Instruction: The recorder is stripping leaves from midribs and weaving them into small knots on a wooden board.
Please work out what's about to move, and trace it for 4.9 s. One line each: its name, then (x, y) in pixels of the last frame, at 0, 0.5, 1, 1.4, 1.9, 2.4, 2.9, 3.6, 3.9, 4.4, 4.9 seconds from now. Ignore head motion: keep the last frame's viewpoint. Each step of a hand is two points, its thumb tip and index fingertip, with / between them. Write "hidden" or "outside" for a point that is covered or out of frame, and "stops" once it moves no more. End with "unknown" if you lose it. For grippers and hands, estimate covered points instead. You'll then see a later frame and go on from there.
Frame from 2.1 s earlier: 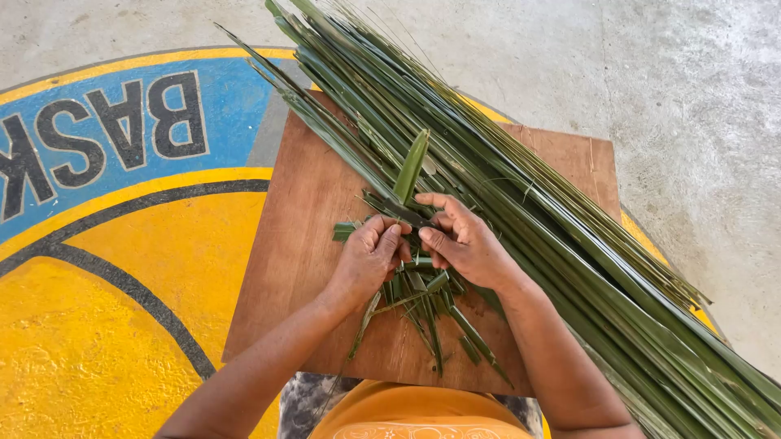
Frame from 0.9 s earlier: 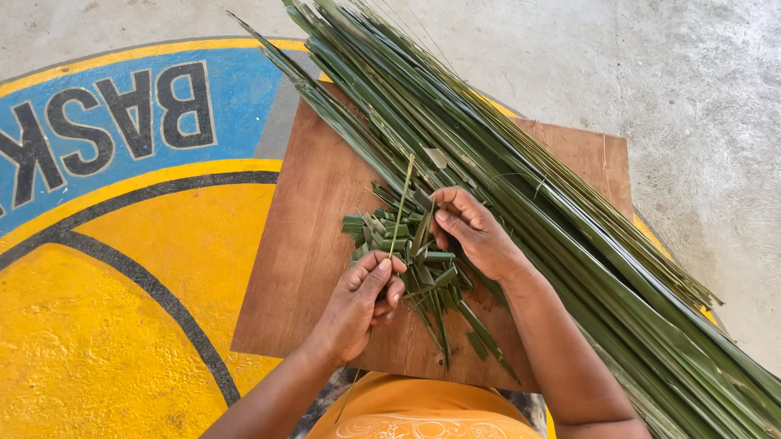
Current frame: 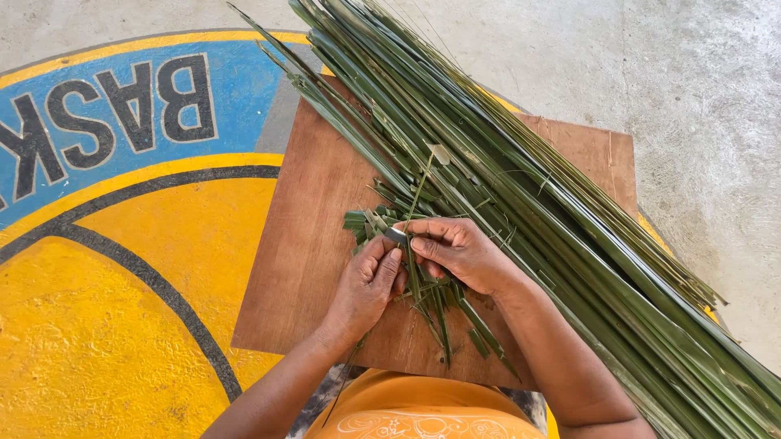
small black-handled knife: (400, 237) (430, 204) (421, 227) (413, 223) (474, 197) (398, 247) (449, 199) (426, 215) (485, 203) (406, 241) (457, 198)
thin palm leaf midrib: (404, 228) (412, 249) (397, 238) (407, 241) (413, 260) (401, 238) (395, 252) (412, 257) (406, 264) (400, 256) (378, 259)
left hand: (400, 254)/(408, 258) (403, 280)/(408, 288) (389, 271)/(396, 276) (399, 271)/(404, 276) (398, 292)/(406, 299) (389, 268)/(400, 275) (390, 287)/(396, 294) (401, 288)/(400, 292) (395, 303)/(401, 314) (393, 285)/(401, 291) (375, 293)/(383, 299)
right hand: (413, 245)/(395, 230) (447, 216)/(434, 200) (432, 238)/(418, 202) (423, 232)/(408, 223) (473, 186)/(468, 166) (410, 251)/(394, 241) (455, 209)/(444, 186) (436, 221)/(421, 211) (485, 189)/(472, 172) (415, 247)/(399, 235) (451, 204)/(445, 185)

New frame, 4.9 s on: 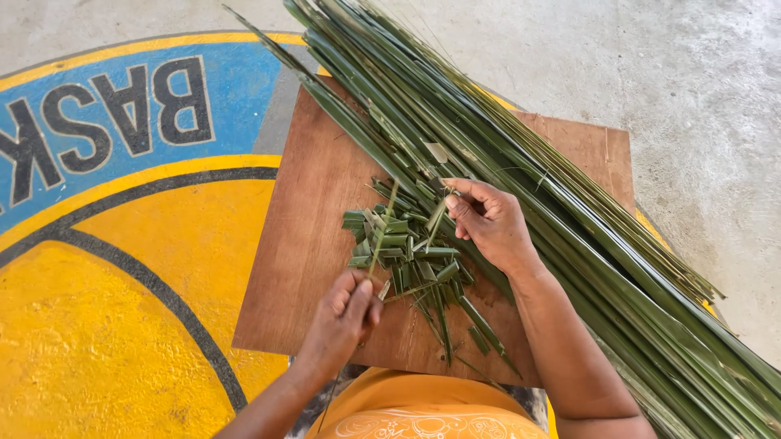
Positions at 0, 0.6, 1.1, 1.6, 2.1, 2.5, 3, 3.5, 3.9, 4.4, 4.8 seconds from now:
small black-handled knife: (454, 195) (435, 241) (513, 228) (641, 209) (739, 193) (689, 223) (667, 249) (551, 291) (512, 307) stops
thin palm leaf midrib: (376, 256) (385, 204) (387, 213) (567, 187) (724, 165) (663, 204) hidden hidden hidden hidden hidden
long green palm leaf: hidden hidden hidden hidden hidden hidden hidden (488, 252) (482, 258) (482, 228) (487, 233)
pile of green leaf scraps: (403, 248) (403, 248) (403, 248) (403, 248) (403, 248) (403, 248) (402, 246) (392, 226) stops
left hand: (373, 290)/(381, 296) (411, 262)/(386, 235) (393, 272)/(376, 244) (374, 266)/(385, 251) (281, 232)/(275, 228) (389, 325)/(393, 278) (436, 355)/(455, 316) (430, 322)/(457, 290) (385, 307)/(371, 248) (392, 282)/(393, 251) (411, 267)/(467, 234)
right hand: (448, 201)/(442, 183) (434, 257)/(443, 176) (482, 245)/(489, 185) (514, 222)/(502, 228) (726, 196)/(729, 203) (678, 223)/(682, 219) (658, 249)/(658, 240) (535, 293)/(542, 276) (508, 308)/(523, 289) (520, 308)/(525, 273) (528, 312)/(525, 280)

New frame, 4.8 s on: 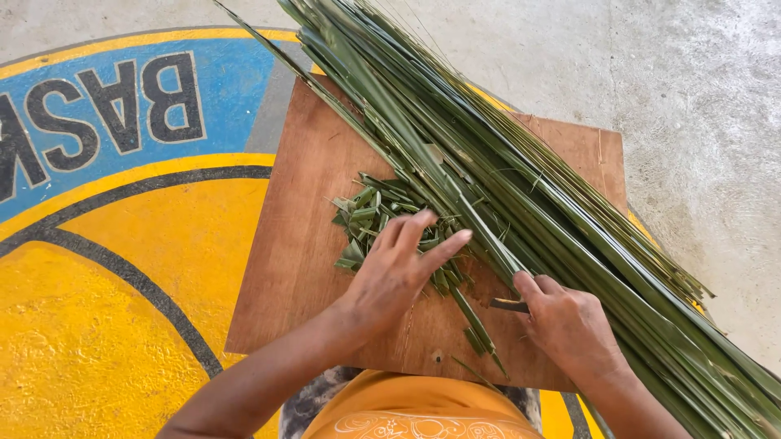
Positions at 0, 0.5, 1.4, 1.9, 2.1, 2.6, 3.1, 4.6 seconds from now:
small black-handled knife: (511, 305) (551, 317) (546, 284) (596, 124) (619, 52) (482, 231) hidden hidden
long green palm leaf: (482, 232) (497, 223) (485, 213) (575, 126) (525, 133) (499, 157) (464, 164) (455, 193)
pile of green leaf scraps: (383, 219) (409, 240) (390, 224) stops
left hand: (406, 265)/(463, 233) (417, 213)/(420, 195) (452, 186)/(457, 178) (521, 266)/(520, 224) (484, 240)/(468, 181) (421, 230)/(419, 206) (477, 161)/(474, 147) (425, 213)/(449, 201)
right hand: (521, 310)/(519, 278) (542, 324)/(548, 285) (512, 291)/(509, 269) outside (597, 27)/(602, 27) (490, 169)/(480, 171) (419, 235)/(415, 244) (459, 202)/(474, 201)

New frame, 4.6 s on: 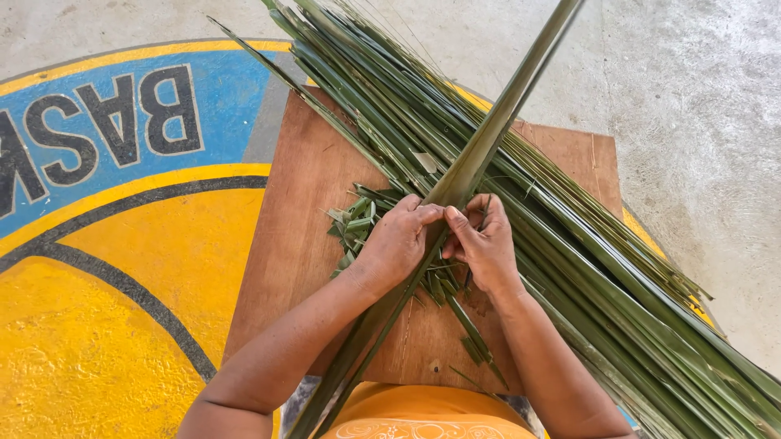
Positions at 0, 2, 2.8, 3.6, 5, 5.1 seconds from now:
small black-handled knife: hidden hidden (492, 226) (437, 267) (460, 239) (460, 239)
long green palm leaf: (449, 201) (315, 187) (450, 226) (391, 223) (414, 248) (414, 248)
left hand: (419, 221)/(443, 209) (316, 129)/(322, 114) (420, 282)/(417, 267) (418, 162)/(425, 170) (439, 228)/(435, 236) (439, 229)/(436, 236)
right hand: (453, 210)/(468, 209) (575, 88)/(555, 74) (466, 189)/(465, 199) (445, 278)/(440, 265) (458, 240)/(449, 227) (458, 240)/(449, 227)

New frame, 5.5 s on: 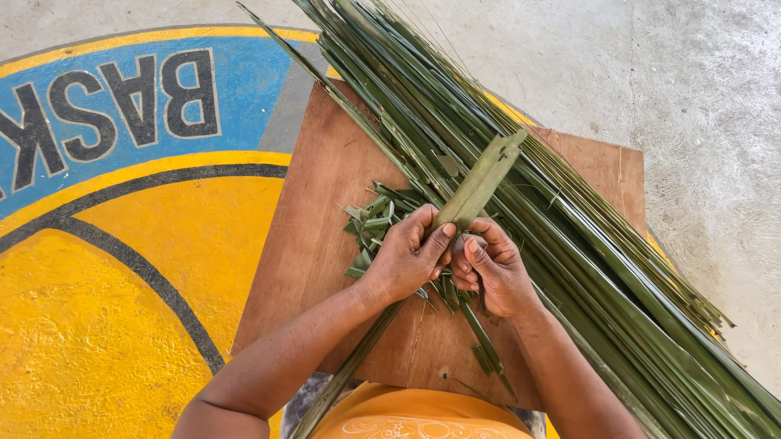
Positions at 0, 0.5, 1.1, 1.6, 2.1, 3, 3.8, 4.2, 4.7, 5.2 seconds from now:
small black-handled knife: (473, 241) (472, 245) (481, 243) (518, 226) (600, 261) (505, 236) (470, 236) (461, 233) (468, 234) (526, 208)
long green palm leaf: (430, 248) (435, 261) (432, 271) (423, 285) (404, 279) (427, 286) (419, 281) (421, 281) (414, 281) (409, 289)
left hand: (453, 230)/(449, 238) (458, 237)/(458, 250) (459, 239)/(462, 250) (462, 243)/(457, 254) (447, 219)/(444, 232) (454, 239)/(463, 251) (449, 230)/(453, 233) (452, 231)/(458, 241) (451, 233)/(455, 239) (451, 238)/(452, 243)
right hand: (476, 247)/(465, 225) (478, 250)/(465, 229) (475, 248)/(495, 208) (519, 230)/(523, 215) (634, 239)/(638, 217) (506, 241)/(498, 228) (472, 242)/(456, 230) (475, 248)/(462, 228) (470, 242)/(477, 202) (517, 217)/(522, 197)

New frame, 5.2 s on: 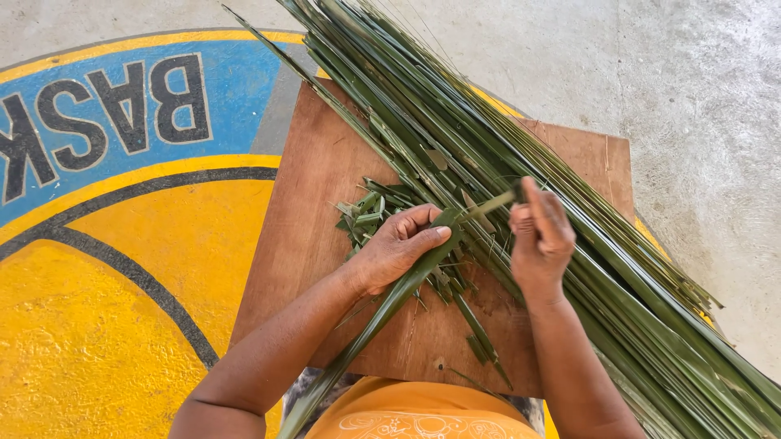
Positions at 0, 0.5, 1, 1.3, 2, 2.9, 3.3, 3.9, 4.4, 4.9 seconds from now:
small black-handled knife: (520, 201) (491, 219) (463, 236) (464, 230) (509, 210) (464, 222) (465, 229) (467, 241) (465, 238) (529, 214)
long green palm leaf: (405, 285) (386, 292) (390, 293) (398, 294) (393, 296) (403, 288) (403, 289) (399, 287) (407, 284) (392, 289)
left hand: (446, 233)/(447, 238) (429, 206)/(434, 208) (427, 203)/(441, 205) (444, 227)/(446, 211) (443, 232)/(442, 212) (448, 237)/(444, 230) (448, 239)/(441, 233) (446, 236)/(442, 218) (448, 242)/(442, 228) (442, 236)/(434, 218)
right hand: (512, 210)/(515, 190) (539, 219)/(538, 191) (461, 241)/(448, 216) (470, 231)/(461, 207) (498, 219)/(504, 188) (472, 237)/(463, 214) (485, 230)/(486, 200) (472, 235)/(455, 212) (466, 236)/(469, 198) (533, 210)/(528, 177)

